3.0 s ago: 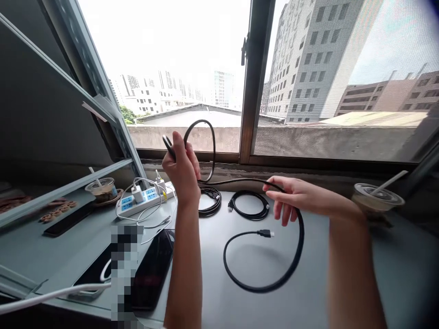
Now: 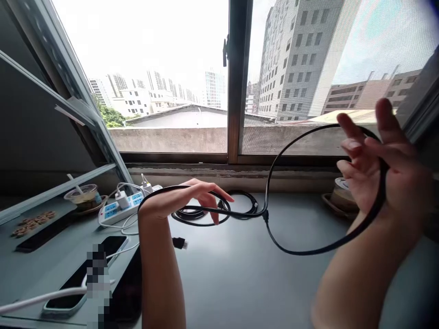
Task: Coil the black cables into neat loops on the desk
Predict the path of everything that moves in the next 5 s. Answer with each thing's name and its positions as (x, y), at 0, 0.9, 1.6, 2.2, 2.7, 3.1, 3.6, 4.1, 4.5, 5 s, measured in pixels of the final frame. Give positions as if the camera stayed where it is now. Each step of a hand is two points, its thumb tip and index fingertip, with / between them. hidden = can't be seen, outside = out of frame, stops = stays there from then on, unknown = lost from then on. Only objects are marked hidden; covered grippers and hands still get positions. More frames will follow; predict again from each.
black HDMI cable: (269, 203) (246, 232) (271, 209) (258, 197) (245, 176) (272, 179) (273, 158) (249, 161) (242, 160) (249, 169)
left hand: (223, 187)/(233, 203) (247, 159)/(226, 192) (244, 184)/(253, 180) (236, 157)/(226, 183) (222, 151)/(206, 176) (248, 171)/(247, 190) (267, 175)/(278, 183) (228, 151)/(230, 161) (218, 150)/(222, 154) (237, 156)/(229, 167)
right hand: (358, 144)/(382, 102) (246, 181)/(226, 175) (274, 172)/(276, 150) (269, 167)/(279, 137) (246, 164)/(234, 168) (284, 149)/(276, 145) (300, 144)/(290, 142) (257, 152)/(258, 150) (257, 145)/(253, 146) (268, 146)/(272, 143)

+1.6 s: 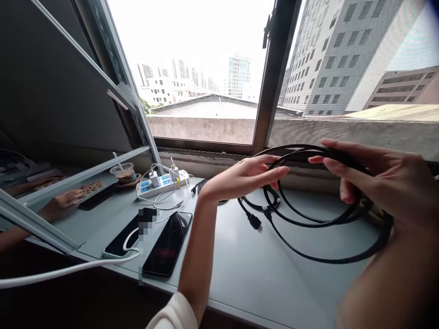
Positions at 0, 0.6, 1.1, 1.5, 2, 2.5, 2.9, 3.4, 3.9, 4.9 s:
black HDMI cable: (312, 199) (297, 186) (288, 163) (315, 171) (319, 148) (288, 150) (281, 147) (290, 157) (265, 158) (270, 169)
left hand: (289, 170)/(294, 169) (275, 145)/(261, 170) (261, 137)/(242, 161) (282, 161)/(278, 180) (305, 167)/(316, 176) (268, 138)/(266, 149) (256, 136)/(260, 140) (283, 142)/(268, 154) (261, 141)/(241, 163) (258, 150)/(248, 160)
right hand: (321, 162)/(323, 140) (317, 156)/(332, 125) (295, 150)/(275, 155) (343, 137)/(331, 132) (369, 131)/(350, 129) (300, 140)/(298, 139) (304, 132)/(295, 134) (319, 134)/(319, 131) (277, 152)/(277, 158) (278, 159)/(287, 128)

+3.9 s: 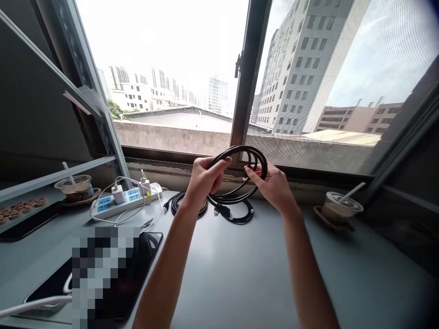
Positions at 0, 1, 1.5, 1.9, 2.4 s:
black HDMI cable: (237, 175) (242, 186) (243, 187) (259, 170) (255, 173)
left hand: (232, 159)/(214, 180) (231, 166)/(222, 175) (240, 164)/(226, 174) (255, 171)/(252, 165) (241, 172)/(234, 182)
right hand: (247, 169)/(248, 174) (248, 175)/(254, 148) (261, 172)/(259, 152) (277, 163)/(280, 147) (271, 169)/(276, 153)

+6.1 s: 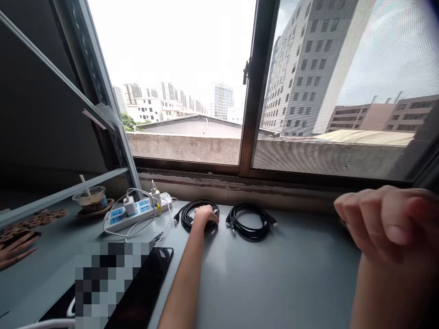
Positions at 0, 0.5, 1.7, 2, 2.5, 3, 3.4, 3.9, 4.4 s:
black HDMI cable: (198, 215) hidden (224, 187) (242, 187) (250, 190) (255, 198) (251, 201) (240, 195) (260, 190)
right hand: (410, 206)/(387, 254) (429, 194)/(413, 246) (262, 184)/(254, 185) (290, 170)/(281, 162) (281, 173)/(273, 166) (281, 183)/(266, 169) (270, 187)/(255, 166) (264, 190)/(246, 197) (306, 168)/(285, 164)

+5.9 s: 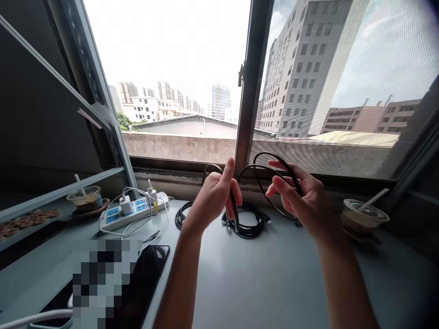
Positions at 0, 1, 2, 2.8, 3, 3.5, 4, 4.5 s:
black HDMI cable: (252, 186) (268, 196) (261, 201) (276, 177) (273, 181) (262, 177) (257, 191) (268, 199)
left hand: (238, 160)/(241, 206) (260, 190)/(252, 161) (246, 172)/(242, 189) (262, 181)/(260, 176) (256, 182)/(251, 178) (260, 183)/(263, 177) (251, 172)/(247, 167) (261, 174)/(247, 188)
right hand: (272, 179)/(269, 163) (278, 182)/(275, 170) (270, 177)/(284, 195) (295, 162)/(301, 180) (290, 164)/(291, 175) (275, 171)/(268, 162) (269, 185)/(272, 195) (270, 179)/(264, 189)

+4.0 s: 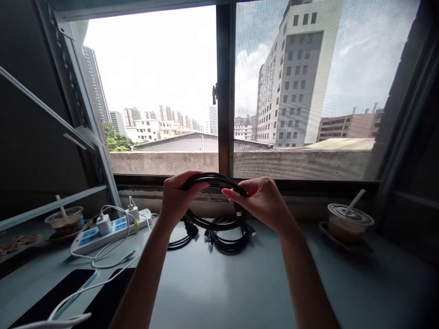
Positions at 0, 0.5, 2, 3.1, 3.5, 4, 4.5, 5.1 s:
black HDMI cable: (215, 201) (222, 208) (209, 202) (233, 219) (233, 222) (234, 228) (234, 232) (235, 234)
left hand: (208, 182)/(206, 177) (215, 183)/(203, 198) (196, 177)/(194, 186) unknown
right hand: (224, 194)/(233, 204) (221, 187)/(223, 198) (228, 183)/(227, 165) (248, 220)/(246, 217) (248, 225)/(241, 212) (242, 219)/(236, 212) (238, 215)/(236, 214) (240, 219)/(239, 218)

